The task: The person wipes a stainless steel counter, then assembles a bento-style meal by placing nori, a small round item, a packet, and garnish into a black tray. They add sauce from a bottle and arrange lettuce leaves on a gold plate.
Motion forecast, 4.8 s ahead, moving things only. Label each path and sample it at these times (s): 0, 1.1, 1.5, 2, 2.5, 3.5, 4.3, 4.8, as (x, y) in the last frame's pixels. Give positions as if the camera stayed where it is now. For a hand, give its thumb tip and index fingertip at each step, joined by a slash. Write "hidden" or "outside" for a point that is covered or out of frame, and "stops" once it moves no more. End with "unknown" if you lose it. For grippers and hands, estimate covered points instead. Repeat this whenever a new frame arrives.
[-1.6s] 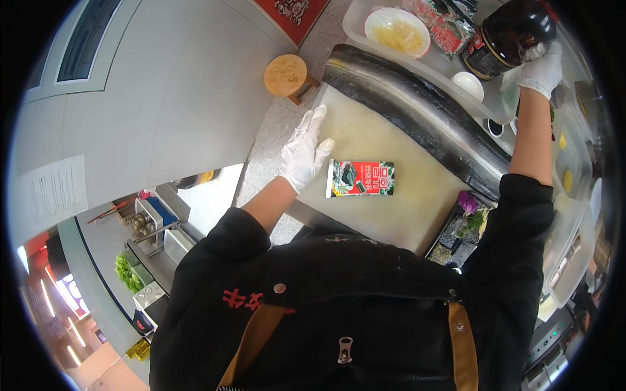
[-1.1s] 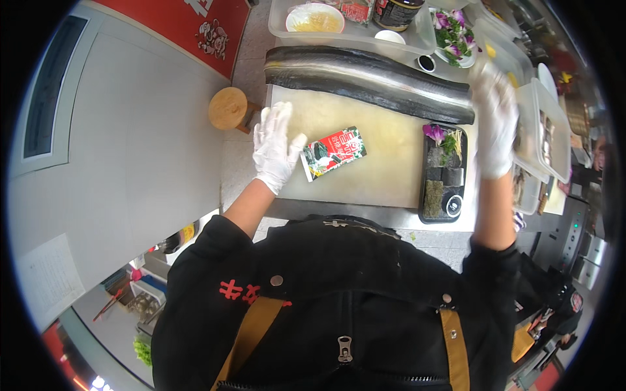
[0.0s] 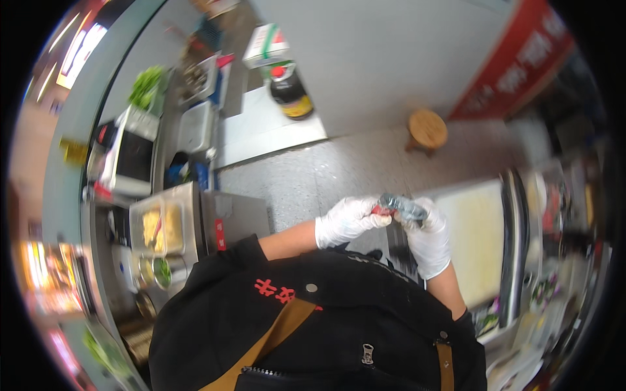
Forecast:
red and green seaweed packet: (399, 207) (255, 153) hidden hidden hidden hidden hidden hidden
black tray with nori, garnish and sauce cup: (486, 317) (486, 317) (486, 317) (486, 317) (486, 317) (486, 317) (379, 328) (366, 340)
left hand: (389, 221)/(388, 211) (206, 188)/(196, 186) (204, 191)/(195, 191) (198, 186)/(187, 185) (253, 285)/(254, 293) (415, 313)/(420, 313) (426, 340)/(425, 340) (415, 385)/(413, 385)
right hand: (400, 217)/(401, 207) (254, 149)/(261, 146) (192, 170)/(194, 169) (282, 152)/(283, 151) (241, 186)/(245, 183) (346, 358)/(351, 353) (340, 355)/(346, 353) (314, 365)/(322, 359)

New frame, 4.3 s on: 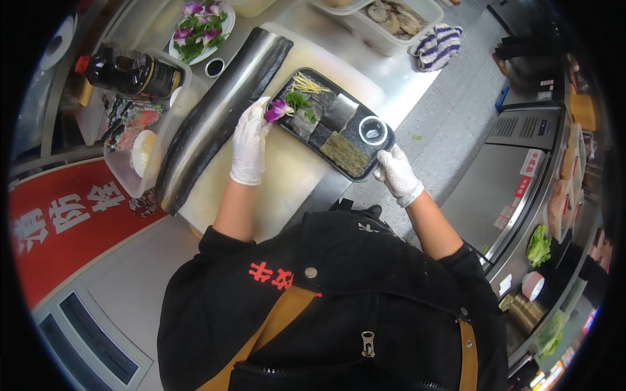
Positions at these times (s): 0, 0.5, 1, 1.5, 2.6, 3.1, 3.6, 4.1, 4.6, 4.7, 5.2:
black tray with nori, garnish and sauce cup: (331, 123) (372, 139) (418, 202) (467, 390) hidden hidden hidden hidden hidden hidden hidden
white paper order slip: (505, 285) (505, 285) (505, 285) (505, 285) (505, 285) (505, 285) (505, 285) (423, 229) (434, 231) (437, 230) (456, 232)
left hand: (258, 107)/(268, 98) (291, 63)/(309, 52) (452, 94)/(457, 115) (493, 224)/(486, 228) (444, 195)/(464, 192) (454, 197)/(466, 199) (459, 203)/(453, 202) (449, 200)/(452, 207) (446, 201)/(450, 212) (446, 200)/(450, 211) (446, 197)/(449, 202)
right hand: (376, 151)/(371, 142) (394, 193)/(391, 176) (374, 264)/(400, 252) outside (488, 382)/(483, 383) unknown

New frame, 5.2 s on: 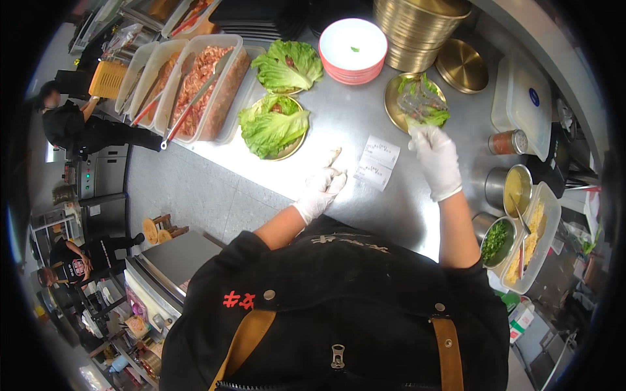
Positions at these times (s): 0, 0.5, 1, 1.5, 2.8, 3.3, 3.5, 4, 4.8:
round gold plate: (463, 65) (463, 65) (463, 65) (454, 68) (221, 167) (230, 170) (236, 164) (250, 123) (262, 100)
left hand: (344, 178)/(347, 169) (322, 186)/(328, 186) (318, 178)/(324, 172) (325, 165)/(330, 163) (196, 176)/(200, 163) (205, 184)/(211, 167) (200, 173)/(213, 153) (205, 120)/(230, 105) (221, 90)/(247, 85)
right hand: (413, 136)/(413, 122) (448, 6)/(458, 17) (476, 59)/(481, 64) (470, 83)/(477, 86) (395, 188)/(397, 175) (388, 182)/(383, 172) (388, 164)/(388, 154) unknown

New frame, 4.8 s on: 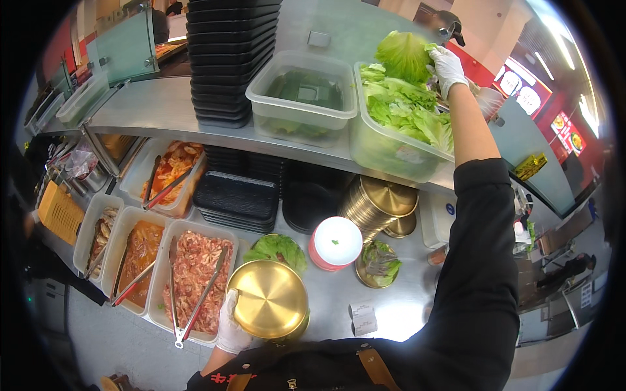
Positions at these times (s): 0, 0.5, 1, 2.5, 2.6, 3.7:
round gold plate: (267, 298) (277, 297) (287, 327) (150, 336) stops
large green lettuce leaf: (405, 56) (356, 144) (250, 316) (148, 344) stops
metal tongs with red grips: (191, 291) (191, 291) (191, 291) (198, 289) (201, 289) (207, 297)
left hand: (233, 295)/(248, 285) (243, 291)/(265, 278) (260, 337)/(266, 313) (129, 347)/(136, 335) stops
right hand: (429, 48)/(425, 50) (403, 143)/(383, 121) (311, 325)/(295, 301) (185, 283)/(224, 251) (191, 286)/(226, 250) (232, 318)/(216, 291)

